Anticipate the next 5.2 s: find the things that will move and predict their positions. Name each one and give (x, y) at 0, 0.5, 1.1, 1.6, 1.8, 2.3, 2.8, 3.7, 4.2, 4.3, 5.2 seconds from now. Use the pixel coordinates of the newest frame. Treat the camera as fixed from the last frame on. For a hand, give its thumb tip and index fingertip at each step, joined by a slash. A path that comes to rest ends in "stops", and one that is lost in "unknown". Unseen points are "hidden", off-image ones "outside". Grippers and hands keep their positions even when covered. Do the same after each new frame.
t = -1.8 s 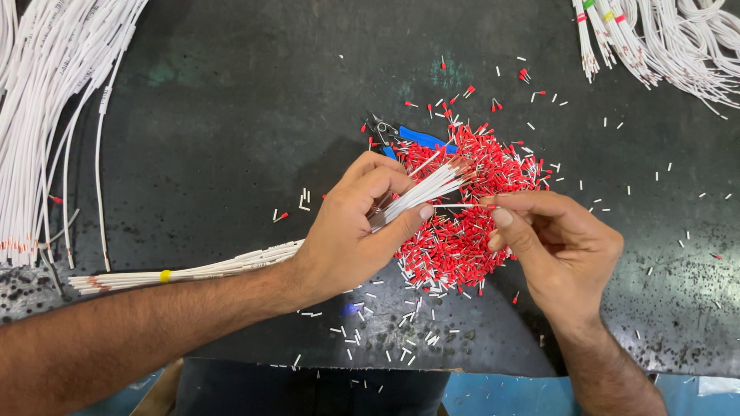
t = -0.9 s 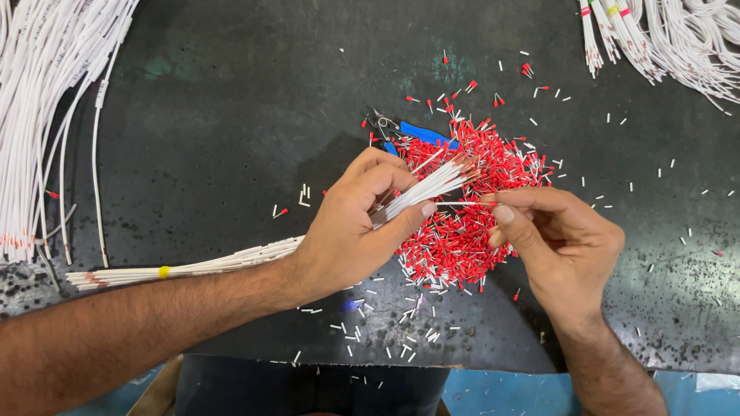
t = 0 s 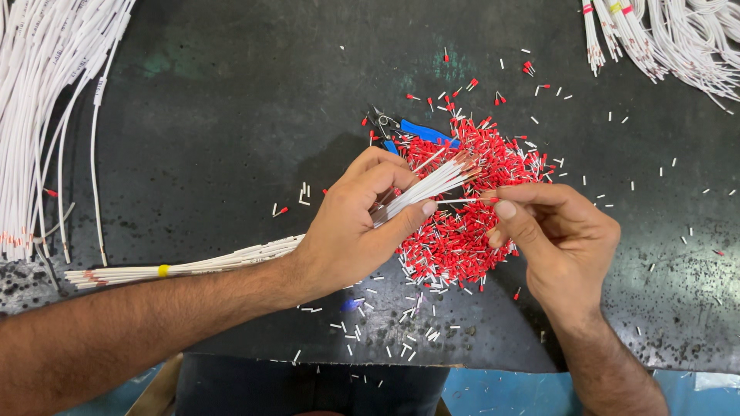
left hand: (428, 211)/(422, 198) (429, 211)/(423, 198) (429, 210)/(423, 197) (426, 214)/(419, 201) (426, 214)/(419, 201) (425, 213)/(419, 200) (426, 213)/(419, 202) (430, 221)/(421, 206) (431, 225)/(424, 211) (429, 226)/(423, 212) (430, 217)/(425, 201)
right hand: (507, 207)/(506, 191) (510, 206)/(510, 190) (510, 207)/(511, 192) (509, 209)/(510, 196) (505, 210)/(507, 198) (504, 213)/(512, 201) (504, 214)/(512, 200) (503, 209)/(504, 194) (499, 210)/(500, 194) (499, 206)/(500, 192) (490, 209)/(488, 198)

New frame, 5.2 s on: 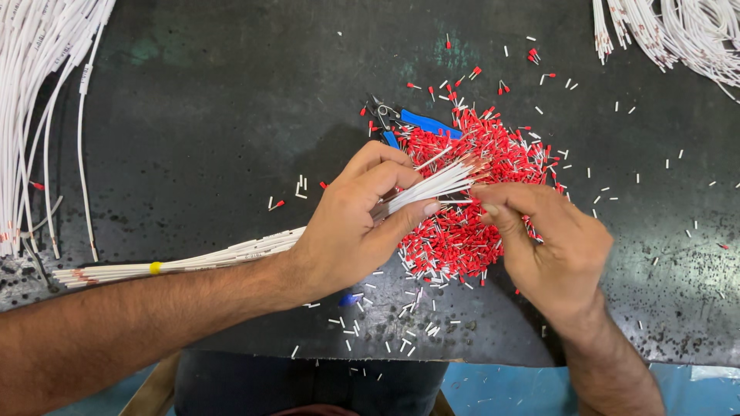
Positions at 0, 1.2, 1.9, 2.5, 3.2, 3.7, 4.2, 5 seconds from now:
white wire bundle with yellow band: (275, 244) (308, 244) (324, 248) (317, 246) (320, 243) (325, 243) (323, 241) (315, 244)
left hand: (430, 210)/(425, 193) (431, 203)/(427, 206) (430, 196)/(436, 190) (433, 199)/(434, 189) (436, 198)/(438, 187) (429, 206)/(436, 196) (434, 214)/(438, 208) (438, 214)/(438, 197)
right hand: (492, 202)/(491, 190) (489, 218)/(495, 195) (509, 199)/(509, 171) (529, 186)/(518, 168) (526, 193)/(513, 176) (519, 194)/(564, 138) (499, 215)/(493, 188) (518, 200)/(505, 169)

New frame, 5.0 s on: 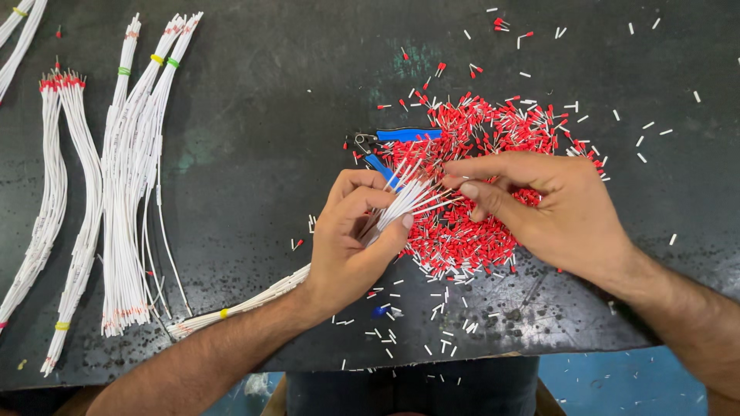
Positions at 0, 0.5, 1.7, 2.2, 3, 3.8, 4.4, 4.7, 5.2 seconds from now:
left hand: (406, 223)/(400, 209) (405, 219)/(401, 208) (391, 224)/(393, 205) (405, 224)/(403, 226) (404, 223)/(398, 207) (399, 231)/(396, 226) (402, 234)/(400, 231) stops
right hand: (472, 192)/(453, 166) (481, 190)/(468, 172) (468, 193)/(474, 163) (472, 203)/(456, 183) (467, 191)/(464, 164) (482, 185)/(470, 167) (471, 195)/(466, 167) (471, 194)/(470, 172) (473, 198)/(470, 178)

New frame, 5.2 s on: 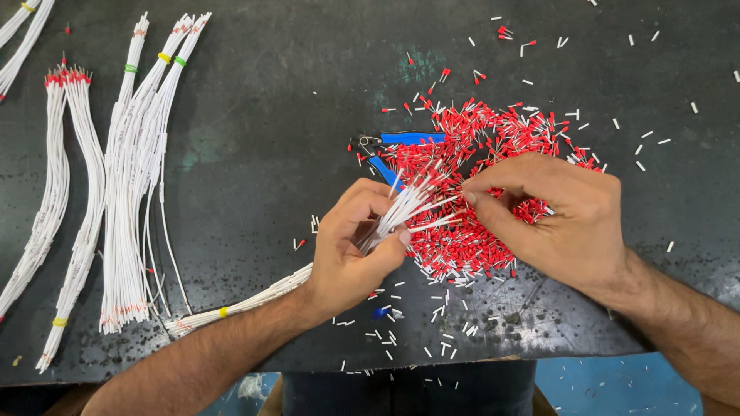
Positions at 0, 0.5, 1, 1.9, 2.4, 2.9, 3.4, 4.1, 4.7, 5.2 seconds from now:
small red ferrule: hidden hidden (473, 179) (470, 186) (468, 189) (468, 189) (468, 190) (460, 195) hidden hidden
left hand: (405, 237)/(399, 229) (406, 225)/(402, 207) (406, 220)/(403, 207) (405, 220)/(404, 207) (405, 218)/(403, 209) (405, 218)/(405, 210) (406, 219)/(406, 209) (407, 218)/(407, 210) (401, 222)/(396, 208) (406, 238)/(405, 240)
right hand: (476, 199)/(473, 179) (474, 201)/(473, 183) (482, 188)/(477, 166) (485, 191)/(478, 173) (483, 192)/(476, 174) (482, 191)/(474, 173) (480, 193)/(475, 174) (472, 203)/(467, 185) (468, 208)/(477, 165) (475, 210)/(465, 192)

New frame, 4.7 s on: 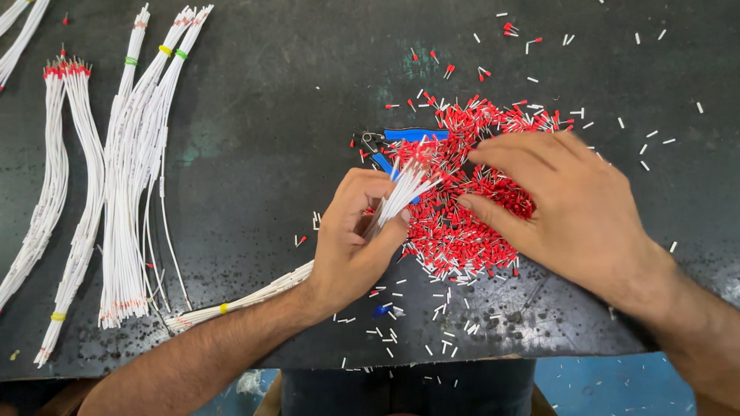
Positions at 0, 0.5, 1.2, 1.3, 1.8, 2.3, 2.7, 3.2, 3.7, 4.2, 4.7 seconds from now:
left hand: (403, 217)/(398, 202) (408, 233)/(407, 235) (407, 233)/(406, 212) (410, 231)/(406, 213) (405, 216)/(405, 206) (402, 229)/(406, 207) (410, 223)/(407, 211) (402, 231)/(403, 215) (403, 221)/(405, 207) stops
right hand: (471, 203)/(481, 159) (479, 205)/(469, 187) (476, 183)/(474, 167) (476, 184)/(473, 163) (471, 187)/(467, 171) (467, 199)/(467, 179) (472, 215)/(467, 201) (473, 189)/(469, 175) (479, 198)/(474, 182) (491, 186)/(483, 173) (489, 193)/(482, 178)

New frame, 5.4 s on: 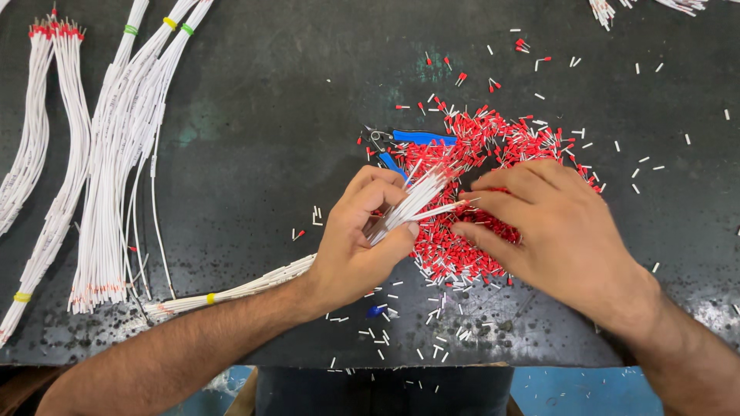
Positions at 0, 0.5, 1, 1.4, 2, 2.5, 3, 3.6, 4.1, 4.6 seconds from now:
right hand: (465, 233)/(471, 205) (468, 232)/(475, 209) (476, 213)/(478, 198) (499, 205)/(499, 183) (499, 203)/(492, 186) (497, 208)/(489, 193) stops

